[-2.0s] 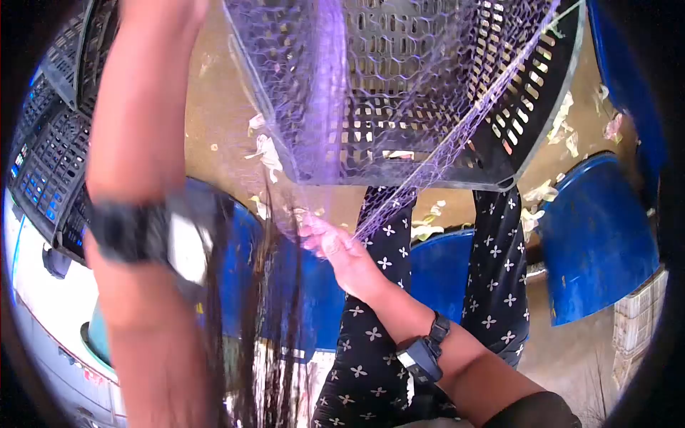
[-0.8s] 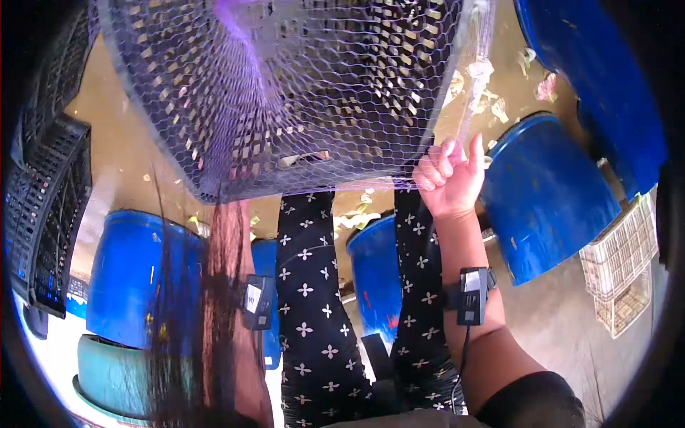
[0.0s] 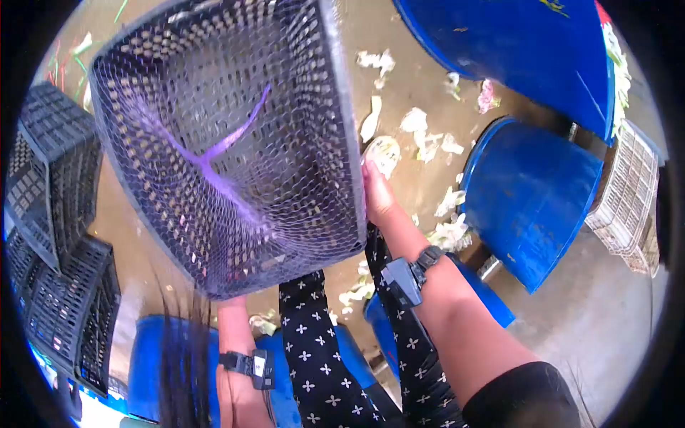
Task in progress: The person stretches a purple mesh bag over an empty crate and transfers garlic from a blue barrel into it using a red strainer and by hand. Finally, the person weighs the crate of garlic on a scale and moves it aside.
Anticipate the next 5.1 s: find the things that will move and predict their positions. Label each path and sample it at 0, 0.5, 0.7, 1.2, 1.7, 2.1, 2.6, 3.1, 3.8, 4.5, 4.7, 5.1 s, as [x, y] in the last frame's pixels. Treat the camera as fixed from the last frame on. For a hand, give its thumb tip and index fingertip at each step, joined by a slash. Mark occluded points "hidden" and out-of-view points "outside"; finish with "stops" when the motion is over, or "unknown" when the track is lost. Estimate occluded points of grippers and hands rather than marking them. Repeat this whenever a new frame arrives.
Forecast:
black perforated plastic crate: [230, 144] [237, 116] [470, 16] [420, 51] [498, 143] [505, 225] stops
purple mesh bag: [214, 166] [210, 155] [221, 141] [276, 113] [421, 115] [486, 216] [486, 216] [486, 216] [486, 216] hidden hidden hidden
red plastic strainer: hidden [585, 11] [585, 11] hidden [585, 338] outside [461, 395] [445, 388] [478, 417] [505, 416] [514, 388] [483, 372]
scoopful of garlic bulbs: hidden hidden hidden hidden hidden hidden [474, 382] [465, 384] [480, 411] [500, 384] [474, 275] [407, 167]
large pinkish garlic bulb: hidden hidden hidden hidden hidden hidden hidden hidden hidden hidden [508, 409] [343, 284]
left hand: [182, 277]/[192, 256] [147, 290]/[160, 280] [187, 220]/[171, 215] [389, 131]/[364, 98] [476, 185]/[467, 148] [569, 376]/[586, 351] [521, 354]/[529, 330] [505, 381]/[510, 365] outside/[524, 414] unknown
right hand: [369, 153]/[348, 164] [354, 84]/[350, 86] [535, 38]/[513, 24] unknown

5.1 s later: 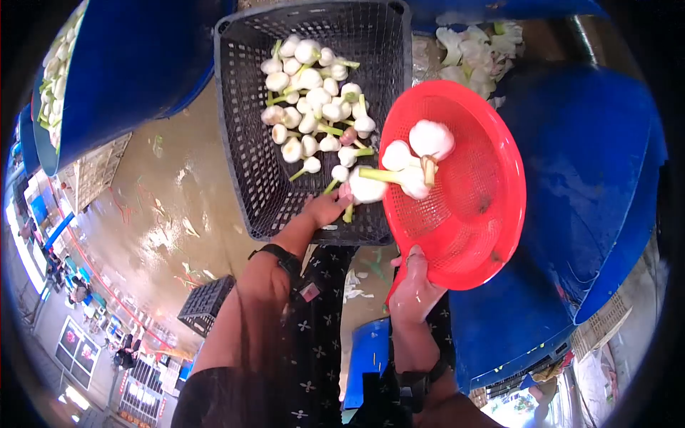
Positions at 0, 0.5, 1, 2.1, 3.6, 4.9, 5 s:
red plastic strainer: [453, 184] [466, 162] [497, 157] [487, 174] [468, 225] outside outside
large pinkish garlic bulb: [347, 193] [354, 183] [290, 106] [305, 120] [347, 280] hidden hidden
left hand: [351, 196]/[346, 188] [357, 192]/[339, 167] [306, 106]/[288, 93] [336, 189]/[338, 185] [376, 297]/[328, 257] unknown
right hand: [417, 252]/[427, 239] [429, 235]/[426, 228] [462, 227]/[474, 209] [460, 228]/[472, 213] [468, 279]/[478, 259] outside outside

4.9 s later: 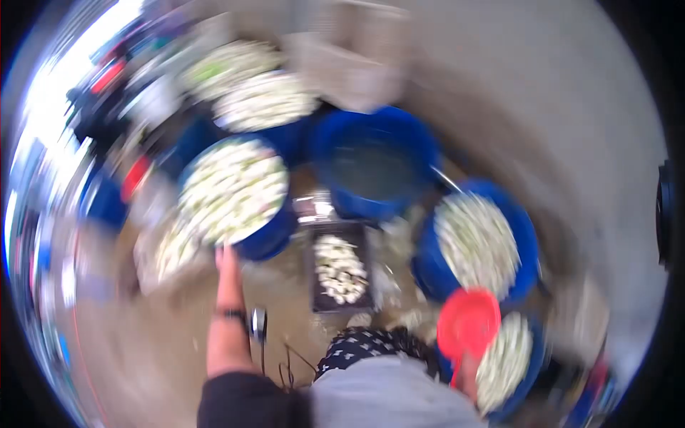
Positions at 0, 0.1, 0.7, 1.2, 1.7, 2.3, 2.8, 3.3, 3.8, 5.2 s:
red plastic strainer: [469, 323] [480, 333] [495, 410] [475, 389] [466, 381] [494, 381] [507, 380] [489, 331] [389, 277] [403, 248]
scoopful of garlic bulbs: hidden hidden hidden [487, 367] [474, 364] [497, 371] [511, 374] [482, 324] [368, 272] [350, 258]
left hand: [230, 241]/[234, 242] [292, 275]/[294, 281] [444, 275]/[438, 276] [509, 345]/[503, 334] [496, 346]/[488, 343] [514, 354]/[509, 355] [525, 357]/[523, 357] [486, 308]/[484, 309] [350, 251]/[352, 253] [362, 246]/[356, 237]
right hand: [463, 344]/[467, 337] [470, 354]/[479, 349] [490, 416]/[483, 424] [464, 390]/[463, 396] [467, 376]/[465, 374] [491, 387]/[489, 386] [500, 388]/[498, 387] [477, 351]/[473, 347] [377, 296]/[398, 293] [395, 265]/[402, 263]

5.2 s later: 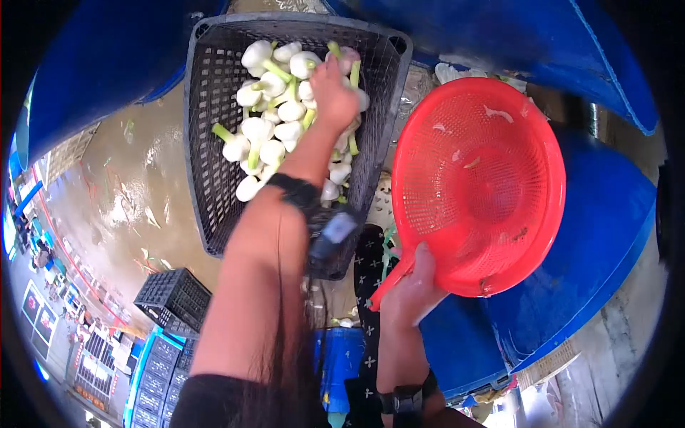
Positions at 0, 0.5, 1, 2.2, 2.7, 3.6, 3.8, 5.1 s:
black perforated plastic crate: [291, 134] [291, 134] [291, 134] [100, 245] hidden hidden hidden hidden
red plastic strainer: [478, 187] [468, 183] [439, 183] [334, 231] [66, 224] hidden hidden hidden
scoopful of garlic bulbs: [289, 112] [289, 112] [289, 112] [146, 220] [47, 186] stops
left hand: [345, 87]/[336, 57] [288, 204]/[295, 182] [262, 157]/[229, 148] [146, 247]/[151, 248] [127, 258]/[135, 252] unknown
right hand: [424, 244]/[448, 234] [420, 242]/[441, 230] [401, 240]/[426, 227] [300, 303]/[288, 271] [80, 222]/[87, 212] unknown

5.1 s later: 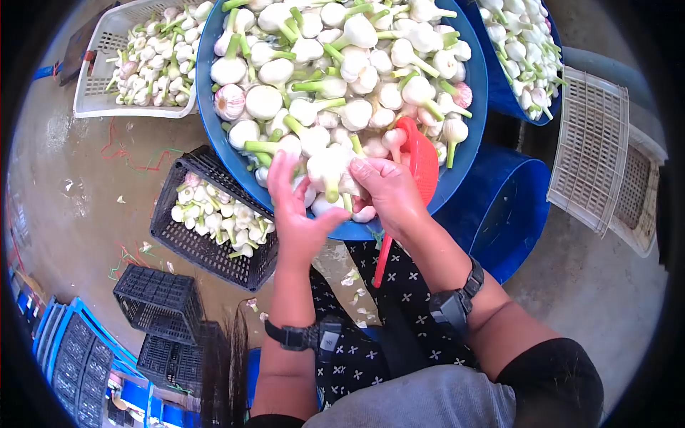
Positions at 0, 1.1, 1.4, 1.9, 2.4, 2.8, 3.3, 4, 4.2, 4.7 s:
red plastic strainer: [412, 166] [415, 169] [418, 169] [426, 171] [390, 142] [397, 142] [386, 145] [393, 116] [415, 108] [239, 212]
scoopful of garlic bulbs: hidden hidden hidden hidden hidden [338, 151] [341, 153] [390, 130] [418, 140] [243, 251]
left hand: [344, 197]/[305, 153] [285, 95]/[265, 89] [376, 100]/[376, 92] [376, 157]/[378, 149] [354, 272]/[347, 269] [247, 102]/[244, 109] [270, 111]/[274, 109] [325, 90]/[326, 95] [338, 85]/[344, 91] [153, 270]/[162, 264]
right hand: [351, 165]/[341, 179] [415, 201]/[446, 178] [421, 197]/[451, 184] [437, 203]/[451, 178] [400, 161]/[403, 150] [404, 163]/[403, 150] [382, 148]/[378, 151] [405, 130]/[402, 116] [425, 141]/[422, 120] [256, 282]/[268, 240]

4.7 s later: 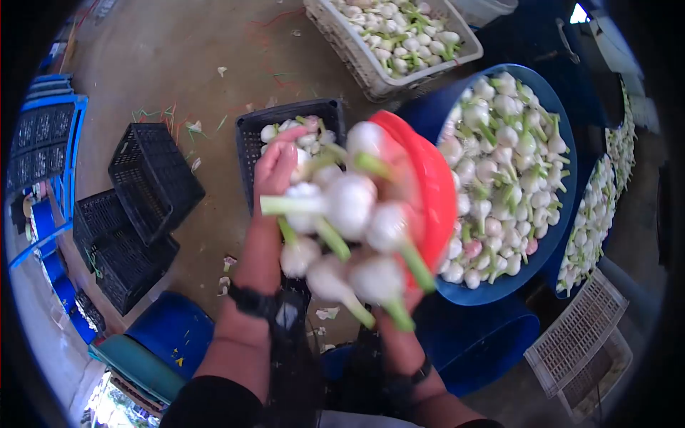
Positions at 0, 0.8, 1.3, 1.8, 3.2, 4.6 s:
red plastic strainer: [412, 193] [521, 284] [476, 238] [478, 237] [374, 222] [378, 251]
scoopful of garlic bulbs: [348, 219] [303, 155] [303, 155] [303, 155] [303, 155] hidden
scoopful of garlic bulbs: hidden hidden [452, 209] [452, 206] [318, 210] [300, 175]
left hand: [291, 146]/[301, 154] [241, 282]/[232, 274] [479, 154]/[455, 123] [472, 147]/[445, 142] [274, 169]/[273, 155] [313, 212]/[307, 200]
right hand: [384, 254]/[411, 232] [516, 315]/[522, 307] [467, 244]/[464, 243] [478, 240]/[472, 237] [366, 271]/[402, 243] [383, 286]/[395, 272]

